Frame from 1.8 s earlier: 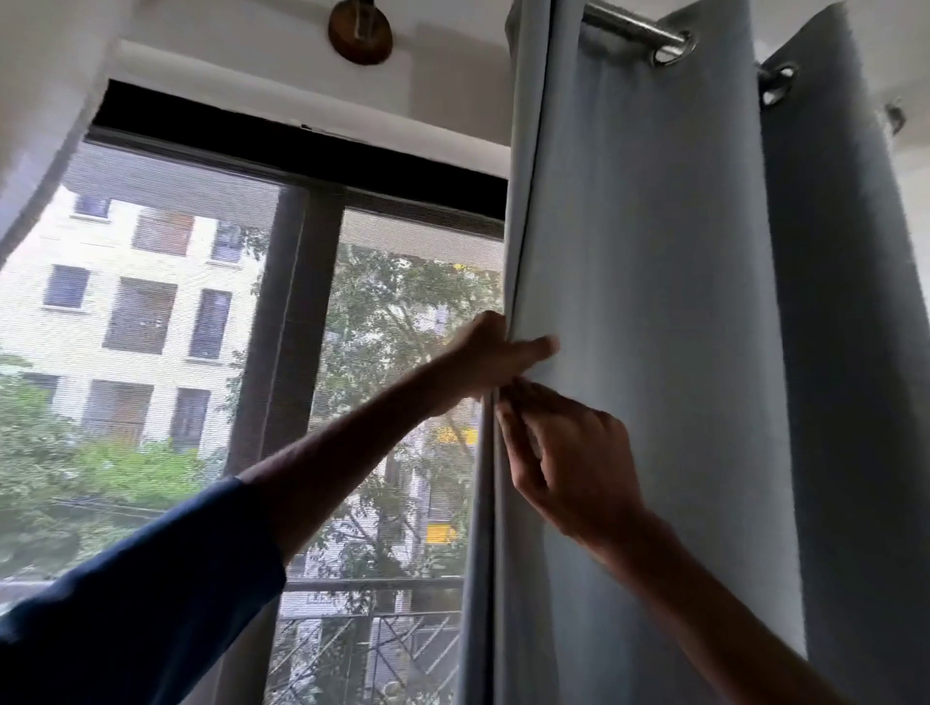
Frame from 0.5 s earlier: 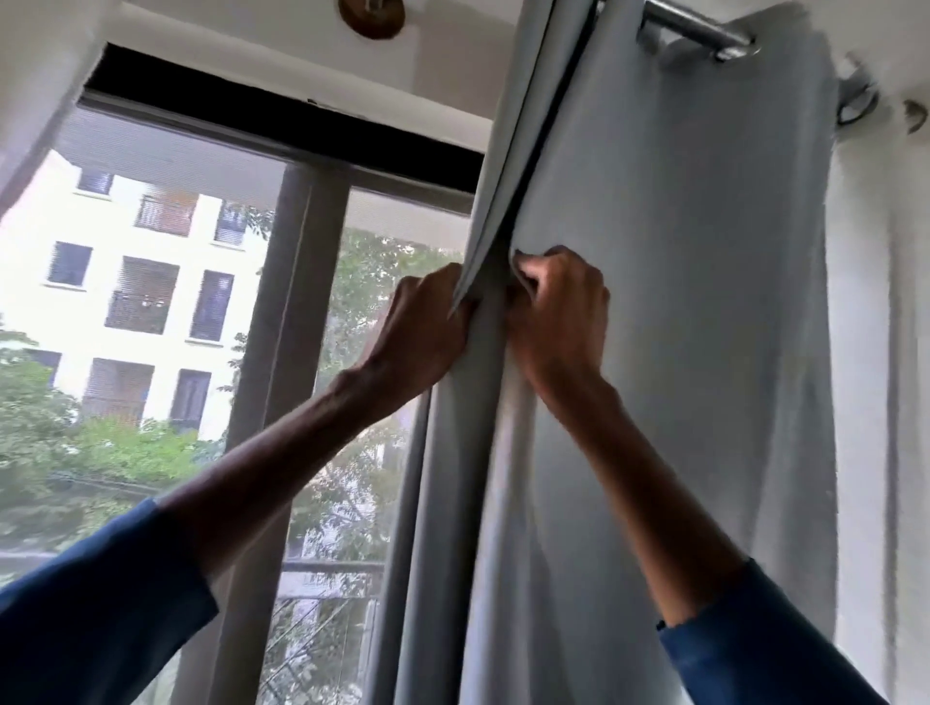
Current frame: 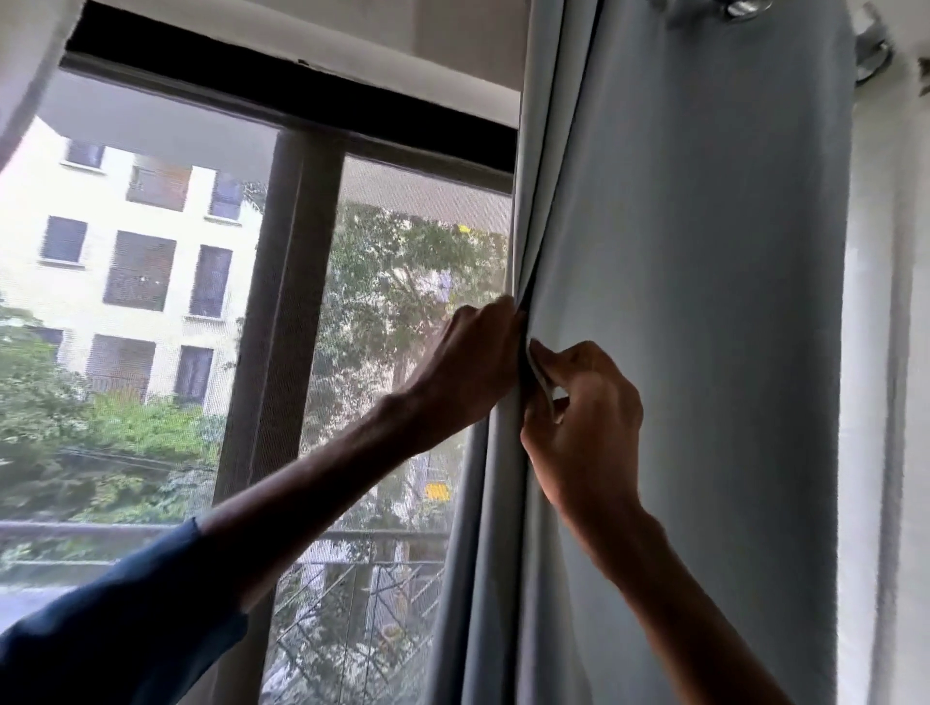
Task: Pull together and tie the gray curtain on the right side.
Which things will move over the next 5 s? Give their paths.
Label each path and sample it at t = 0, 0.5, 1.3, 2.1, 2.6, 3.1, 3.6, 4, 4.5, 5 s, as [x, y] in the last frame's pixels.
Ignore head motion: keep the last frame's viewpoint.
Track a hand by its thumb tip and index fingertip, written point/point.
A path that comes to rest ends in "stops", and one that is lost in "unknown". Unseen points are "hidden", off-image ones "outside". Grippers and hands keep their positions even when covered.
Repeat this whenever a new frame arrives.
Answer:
gray curtain: [654, 356] [682, 393] [657, 377] [582, 380] [635, 421] [632, 405] [607, 384] [571, 408] [562, 436] [557, 470]
left hand: [516, 313]/[507, 340] [569, 314]/[527, 379] [536, 347]/[509, 375] [533, 347]/[514, 376] [579, 367]/[572, 400] [587, 381]/[567, 401] [570, 380]/[546, 402] [551, 401]/[547, 416] [556, 410]/[537, 423] [571, 421]/[546, 415]
right hand: [539, 377]/[524, 347] [542, 428]/[528, 410] [756, 342]/[767, 355] [556, 342]/[555, 365] [605, 394]/[601, 410] [624, 428]/[626, 423] [651, 383]/[657, 379] [559, 435]/[559, 400] [549, 504]/[544, 505] [597, 418]/[558, 417]

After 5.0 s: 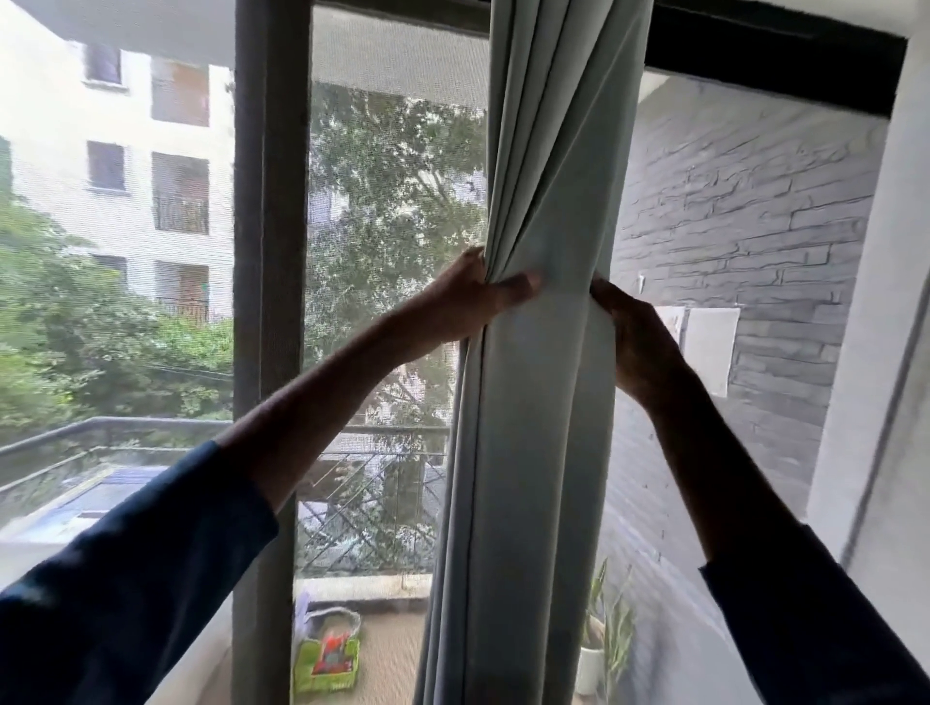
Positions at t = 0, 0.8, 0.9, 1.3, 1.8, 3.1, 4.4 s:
gray curtain: [538, 334] [535, 331] [536, 330] [567, 379] [539, 413] [520, 454] [526, 482]
left hand: [547, 278]/[529, 280] [523, 270]/[494, 268] [514, 270]/[481, 280] [525, 363]/[517, 303] [520, 477]/[515, 459] [513, 504]/[507, 502] [537, 534]/[509, 544]
right hand: [581, 279]/[545, 283] [590, 291]/[546, 308] [568, 324]/[559, 327] [580, 394]/[607, 379] [526, 478]/[546, 433] [507, 530]/[508, 507] [537, 544]/[520, 550]

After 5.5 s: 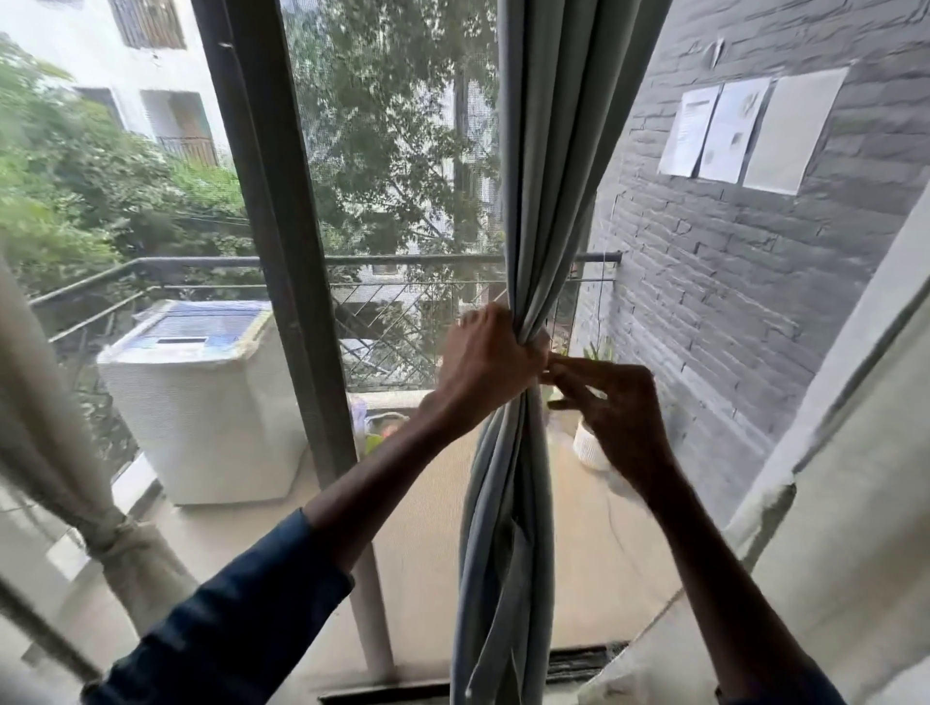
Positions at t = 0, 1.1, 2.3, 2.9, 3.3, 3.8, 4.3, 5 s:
gray curtain: [532, 291] [530, 383] [507, 384] [514, 390] [524, 411] [514, 402] [512, 396] [503, 380]
gray fabric tieback strap: [504, 618] [504, 618] [497, 568] [528, 487] [523, 491] [479, 488] [425, 529] [437, 483]
left hand: [536, 322]/[521, 349] [520, 458]/[501, 485] [484, 436]/[476, 436] [492, 451]/[482, 452] [499, 486]/[485, 490] [486, 466]/[486, 451] [488, 450]/[474, 448] [479, 430]/[477, 418]
right hand: [552, 368]/[546, 349] [513, 514]/[504, 536] [495, 529]/[495, 545] [570, 494]/[571, 494] [547, 476]/[543, 473] [499, 461]/[497, 496] [517, 442]/[499, 452] [439, 489]/[464, 478]

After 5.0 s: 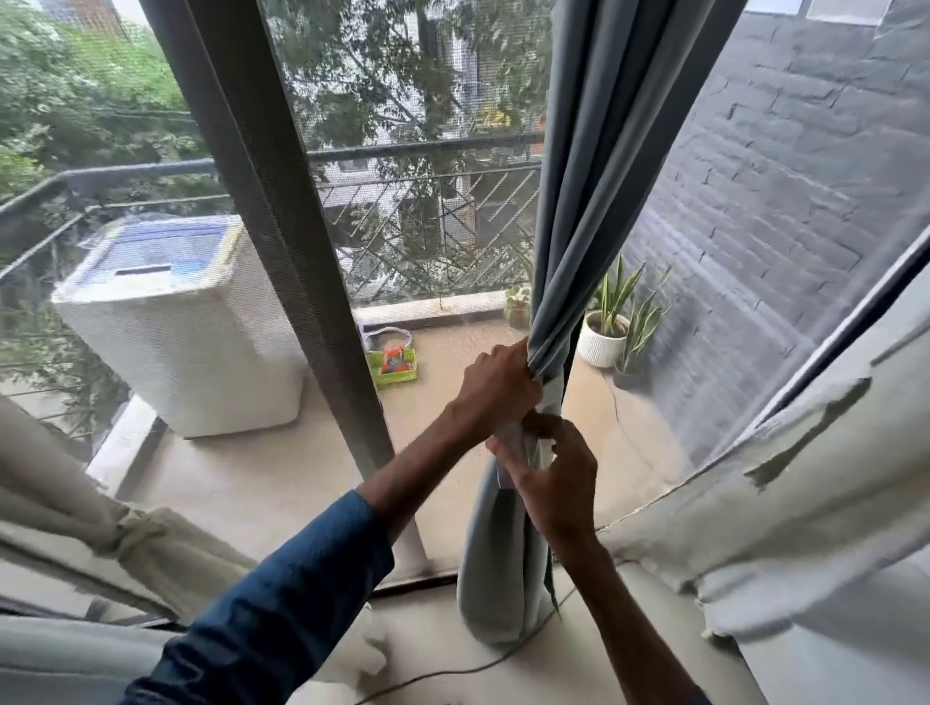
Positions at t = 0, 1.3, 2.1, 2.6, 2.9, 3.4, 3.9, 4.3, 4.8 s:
gray curtain: [559, 305] [543, 309] [552, 317] [548, 317] [532, 315] [555, 323] [539, 317] [536, 317] [583, 344]
gray fabric tieback strap: [511, 454] [572, 386] [526, 462] [517, 465] [521, 441] [530, 445] [525, 426] [524, 428] [546, 444]
left hand: [533, 368]/[526, 353] [533, 374]/[515, 380] [532, 421]/[522, 413] [518, 424]/[508, 417] [511, 403]/[497, 402] [532, 407]/[509, 400] [514, 387]/[498, 391] [513, 378]/[497, 373] [544, 450]/[504, 450]
right hand: [493, 441]/[520, 426] [606, 352]/[616, 328] [542, 418]/[526, 396] [537, 427]/[523, 401] [554, 422]/[511, 398] [530, 465]/[524, 408] [529, 440]/[551, 411] [536, 481]/[537, 476] [569, 491]/[585, 463]

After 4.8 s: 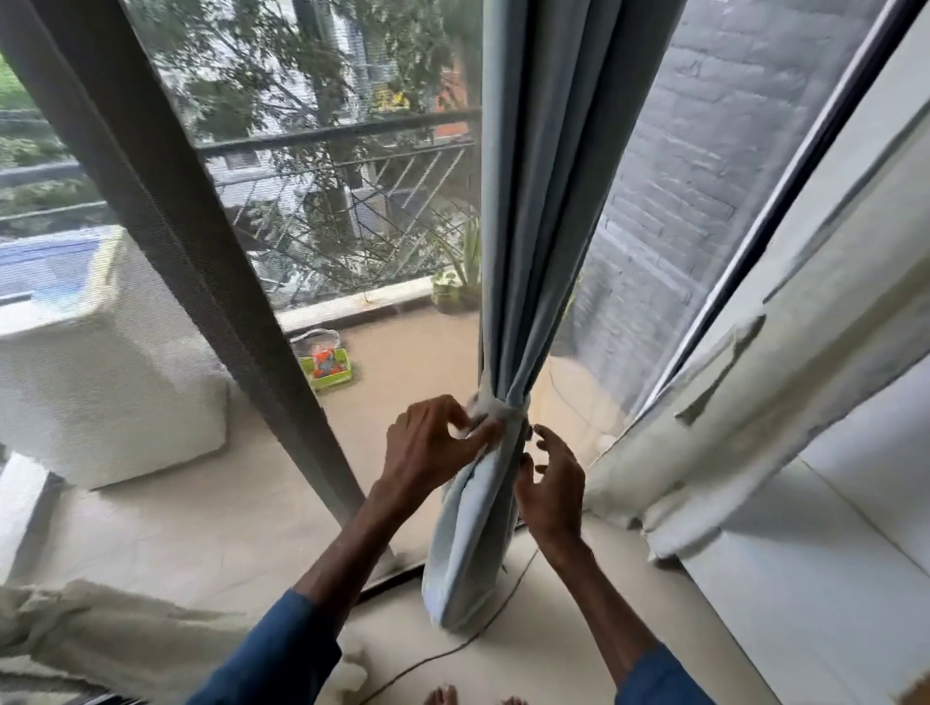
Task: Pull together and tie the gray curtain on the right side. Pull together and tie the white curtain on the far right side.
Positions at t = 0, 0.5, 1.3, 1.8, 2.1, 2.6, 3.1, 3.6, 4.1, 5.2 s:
gray curtain: [523, 313] outside stops
gray fabric tieback strap: [500, 416] [527, 410] stops
white sheer curtain: [785, 349] [785, 349] [785, 349] [785, 349] [785, 349] [893, 199] [837, 236] [805, 241] [878, 229] [862, 219]
left hand: [499, 422]/[460, 429] [605, 521]/[588, 530] [762, 426]/[773, 431] [827, 273]/[792, 251] [784, 266]/[770, 254] [772, 296]/[747, 294] [755, 317]/[759, 310] [790, 326]/[782, 325] [802, 322]/[796, 310] [768, 295]/[759, 313]
right hand: [526, 457]/[537, 428] [611, 527]/[617, 499] [854, 469]/[845, 467] [868, 323]/[888, 323] [846, 274]/[885, 269] [845, 265]/[871, 283] [844, 289]/[857, 298] [780, 325]/[778, 325] [808, 320]/[810, 308] [774, 310]/[764, 297]

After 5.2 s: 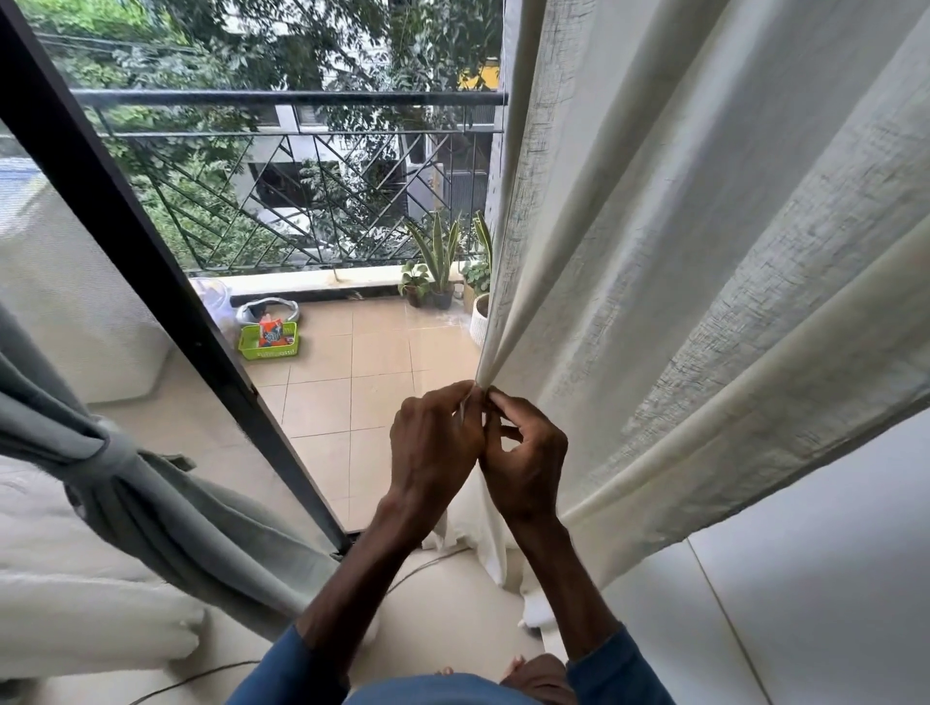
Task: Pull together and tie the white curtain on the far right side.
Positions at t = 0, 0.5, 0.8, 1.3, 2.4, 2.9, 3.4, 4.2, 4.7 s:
white sheer curtain: [647, 305] [670, 317] [688, 313] [669, 317] [687, 319] [705, 293] [770, 247] hidden hidden
left hand: [473, 384]/[474, 403] [488, 355]/[466, 388] [492, 361]/[469, 394] [473, 370]/[450, 404] [479, 380]/[455, 418] [484, 359]/[467, 368] [516, 267]/[496, 282] unknown
right hand: [493, 404]/[487, 384] [580, 392]/[587, 364] [644, 340]/[717, 342] [657, 344]/[657, 366] [690, 339]/[757, 333] [726, 276]/[729, 265] [696, 198]/[744, 182] unknown

